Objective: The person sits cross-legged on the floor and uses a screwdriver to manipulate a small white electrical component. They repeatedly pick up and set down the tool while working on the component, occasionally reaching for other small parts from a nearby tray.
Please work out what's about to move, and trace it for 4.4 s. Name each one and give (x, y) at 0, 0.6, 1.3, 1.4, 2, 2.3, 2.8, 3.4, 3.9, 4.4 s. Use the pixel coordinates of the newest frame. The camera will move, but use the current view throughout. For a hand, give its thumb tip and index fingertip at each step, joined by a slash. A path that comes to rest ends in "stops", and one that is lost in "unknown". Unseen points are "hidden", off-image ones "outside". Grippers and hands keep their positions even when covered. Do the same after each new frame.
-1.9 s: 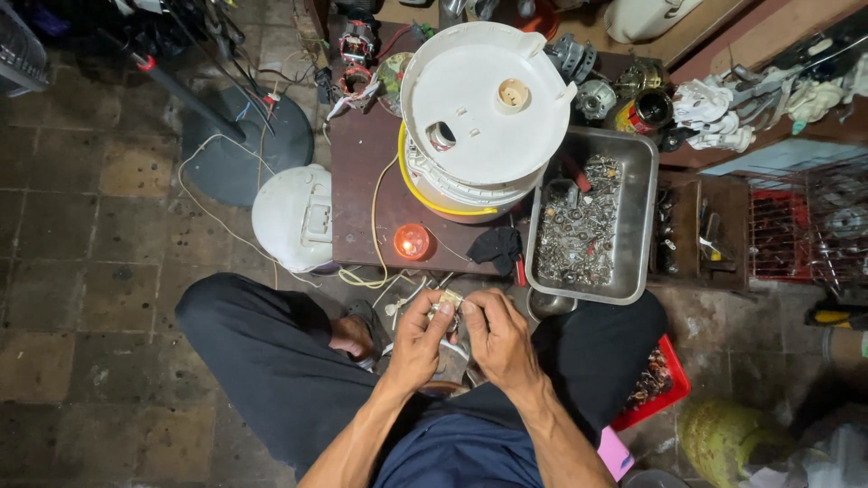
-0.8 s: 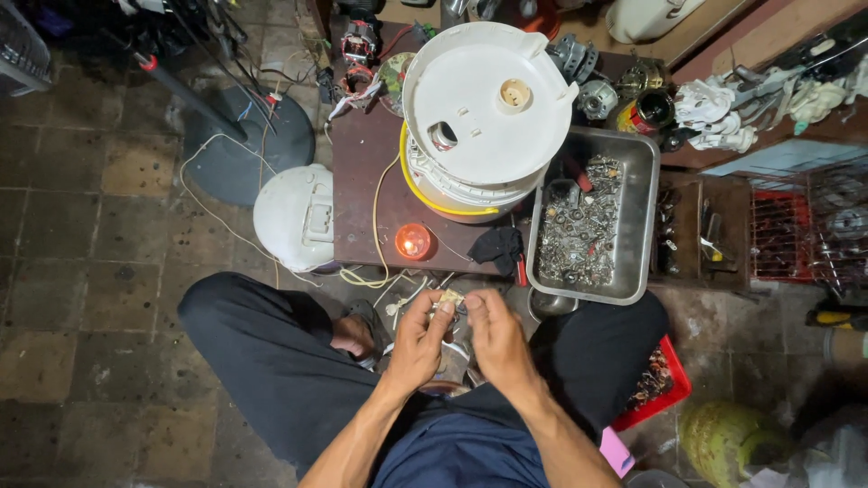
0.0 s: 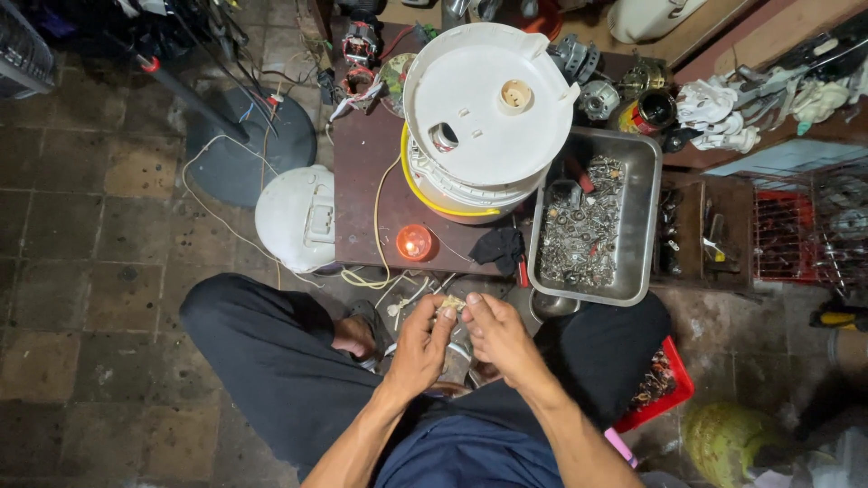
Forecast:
small white electrical component: (450, 305) (449, 305) (428, 293) (425, 293) (428, 295) (417, 290) (412, 295) (420, 302) (423, 304) (399, 292)
red-handled screwdriver: (522, 270) (522, 270) (520, 272) (517, 274) (500, 304) (514, 334) (473, 326) (473, 325) (472, 329) (467, 250)
left hand: (447, 304)/(458, 308) (447, 307)/(457, 308) (427, 294)/(433, 293) (427, 292)/(431, 293) (429, 293)/(435, 294) (427, 291)/(429, 289) (427, 294)/(426, 291) (436, 302)/(436, 304) (437, 305)/(440, 309) (409, 289)/(412, 290)
right hand: (470, 292)/(462, 317) (468, 305)/(467, 308) (509, 299)/(509, 285) (505, 303)/(510, 288) (493, 305)/(511, 287) (510, 318)/(502, 323) (481, 339)/(476, 332) (477, 336)/(480, 329) (476, 337)/(475, 346) (471, 264)/(468, 253)

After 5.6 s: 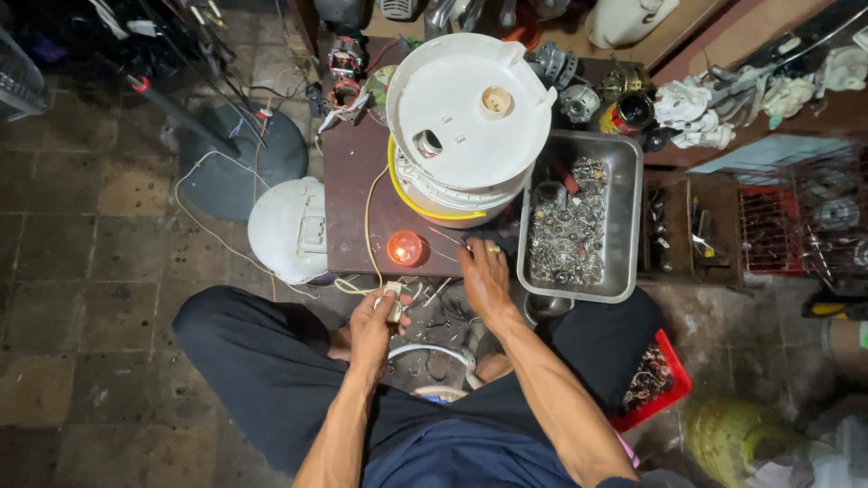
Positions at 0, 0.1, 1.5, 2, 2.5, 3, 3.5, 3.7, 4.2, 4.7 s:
small white electrical component: (393, 296) (393, 295) (386, 290) (376, 291) (375, 291) (375, 288) stops
thin metal rod: (443, 255) (443, 255) (437, 273) (433, 271) stops
left hand: (390, 295)/(398, 291) (391, 295)/(399, 290) (399, 296)/(382, 282) (389, 294)/(369, 279) (388, 293)/(365, 279) (386, 289)/(367, 275) (385, 284)/(373, 276) stops
right hand: (463, 263)/(462, 257) (464, 256)/(462, 254) (458, 290)/(457, 287) (452, 286)/(451, 284) stops

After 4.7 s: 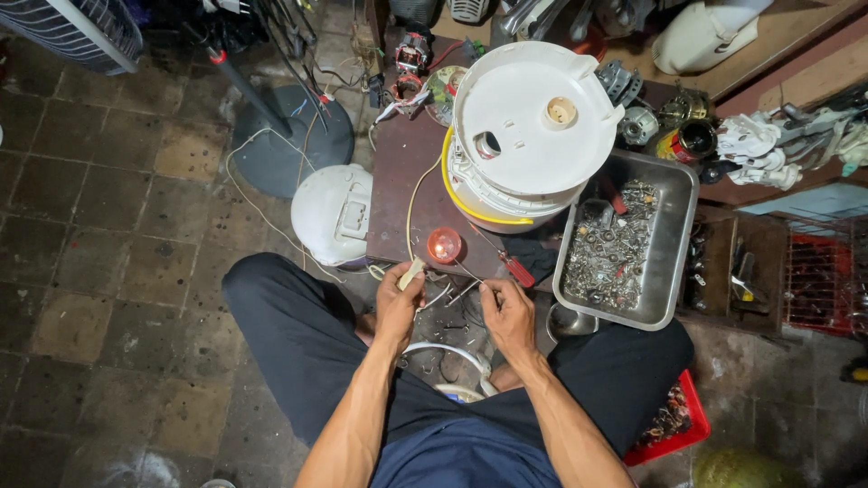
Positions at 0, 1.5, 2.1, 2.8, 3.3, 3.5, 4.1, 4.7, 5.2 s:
left hand: (423, 274)/(413, 266) (421, 270)/(414, 263) (407, 264)/(417, 261) stops

